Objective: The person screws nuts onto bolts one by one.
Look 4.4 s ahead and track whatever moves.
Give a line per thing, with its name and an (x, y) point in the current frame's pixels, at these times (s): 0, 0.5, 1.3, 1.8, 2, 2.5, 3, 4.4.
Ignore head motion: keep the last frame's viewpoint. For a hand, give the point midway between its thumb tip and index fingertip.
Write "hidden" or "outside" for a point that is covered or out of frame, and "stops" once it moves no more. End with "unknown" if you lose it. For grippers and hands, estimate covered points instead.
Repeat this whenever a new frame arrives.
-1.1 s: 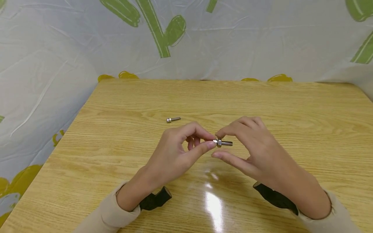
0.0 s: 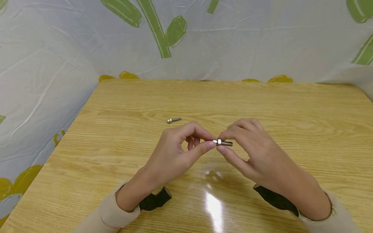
silver bolt: (223, 143) (224, 144) (223, 143) (224, 144) (224, 144) (217, 138) (191, 114) (177, 125)
silver hex nut: (219, 142) (219, 144) (218, 142) (219, 142) (219, 142) (215, 138) (188, 114) hidden
left hand: (221, 144) (221, 145) (220, 143) (221, 145) (222, 145) (218, 139) (192, 116) (179, 126)
right hand: (224, 146) (222, 146) (224, 145) (223, 146) (224, 146) (226, 137) (228, 125) (230, 129)

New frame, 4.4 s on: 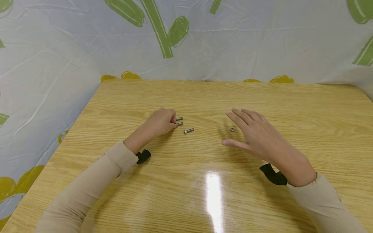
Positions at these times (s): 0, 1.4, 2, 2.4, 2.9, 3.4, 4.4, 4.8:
silver bolt: (189, 131) (190, 131) (201, 137) (211, 139) (213, 140) (212, 136) (215, 130) (217, 129)
silver hex nut: (233, 129) (233, 129) (233, 129) (232, 130) (233, 130) (235, 128) (225, 130) (226, 129)
left hand: (181, 125) (192, 134) (202, 140) (213, 141) (215, 141) (214, 137) (216, 132) (217, 131)

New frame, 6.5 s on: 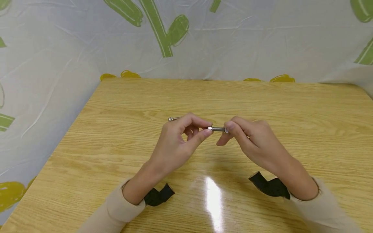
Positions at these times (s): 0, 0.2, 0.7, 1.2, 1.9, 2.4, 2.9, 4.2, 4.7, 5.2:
right hand: (229, 132) (230, 130) (230, 129) (231, 132) (231, 131) (231, 132) (234, 136) (234, 133) (235, 136) (231, 133)

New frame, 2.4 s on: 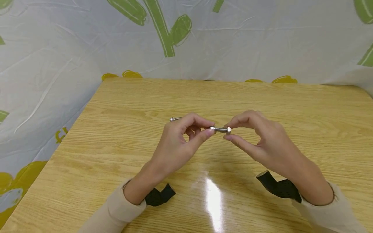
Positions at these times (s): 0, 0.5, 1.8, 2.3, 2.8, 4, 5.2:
silver bolt: (220, 129) (223, 132) (224, 129) (225, 132) (223, 130) (224, 132) (226, 134)
left hand: (219, 130) (222, 132) (223, 129) (227, 133) (223, 131) (225, 133) (226, 134)

